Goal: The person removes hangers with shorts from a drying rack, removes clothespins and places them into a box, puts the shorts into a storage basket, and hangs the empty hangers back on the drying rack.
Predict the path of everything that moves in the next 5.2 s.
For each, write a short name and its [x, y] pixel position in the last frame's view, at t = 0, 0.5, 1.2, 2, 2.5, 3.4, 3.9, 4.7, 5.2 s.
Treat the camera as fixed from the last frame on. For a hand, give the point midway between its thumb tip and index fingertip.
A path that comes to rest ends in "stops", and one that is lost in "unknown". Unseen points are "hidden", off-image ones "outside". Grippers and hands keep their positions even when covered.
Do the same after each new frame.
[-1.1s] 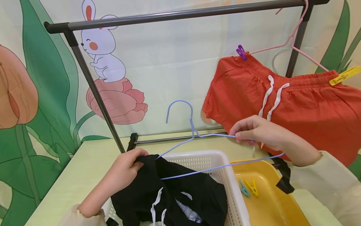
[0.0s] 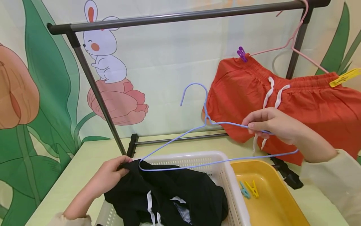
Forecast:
blue wire hanger: [210, 134] [217, 119] [219, 94] [213, 69] [209, 61] [205, 65] [206, 67] [210, 67] [211, 66]
black shorts with white drawstring: [166, 195] [166, 196] [165, 196] [167, 196] [170, 195] [173, 196] stops
left hand: [133, 161] [127, 167] [124, 168] [130, 170] [136, 171] [148, 178] [150, 181] [152, 174] [148, 171]
right hand: [234, 126] [238, 119] [237, 101] [227, 83] [222, 77] [217, 78] [217, 81] [228, 84] [240, 79]

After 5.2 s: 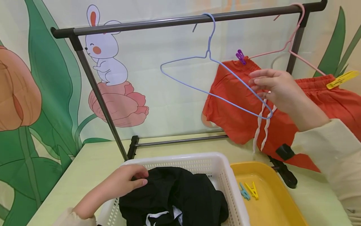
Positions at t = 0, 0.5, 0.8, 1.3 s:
left hand: [149, 172] [141, 171] [136, 171] [131, 174]
right hand: [239, 81] [254, 74] [262, 69] [278, 63]

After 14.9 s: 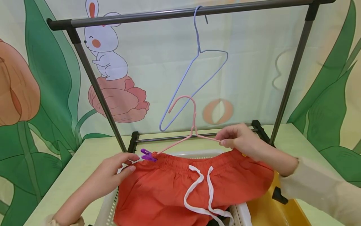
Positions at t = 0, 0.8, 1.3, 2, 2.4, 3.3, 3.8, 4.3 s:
pink wire hanger: [193, 136] [193, 140] [193, 142] [192, 144] [192, 145] [189, 147] stops
purple clothespin: [148, 155] [149, 159] [150, 161] [148, 163] [147, 163] [143, 164] stops
left hand: [139, 158] [148, 162] [147, 163] [144, 166] [142, 164] stops
right hand: [210, 138] [209, 142] [209, 144] [212, 142] [222, 137] [232, 143] [234, 146] [234, 147]

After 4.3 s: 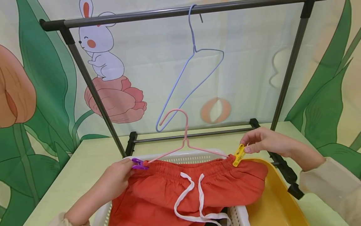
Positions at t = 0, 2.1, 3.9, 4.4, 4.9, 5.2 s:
red shorts with white drawstring: [183, 191] hidden [179, 190] [178, 190] stops
pink wire hanger: [186, 146] hidden [177, 145] [177, 145] [174, 143] [173, 142]
yellow clothespin: [239, 155] [247, 148] [261, 138] [266, 141] [265, 147] [264, 160]
purple clothespin: [139, 164] hidden [131, 165] [131, 166] [129, 165] [128, 164]
right hand: [231, 146] [241, 139] [255, 133] [259, 136] [257, 143] [254, 151]

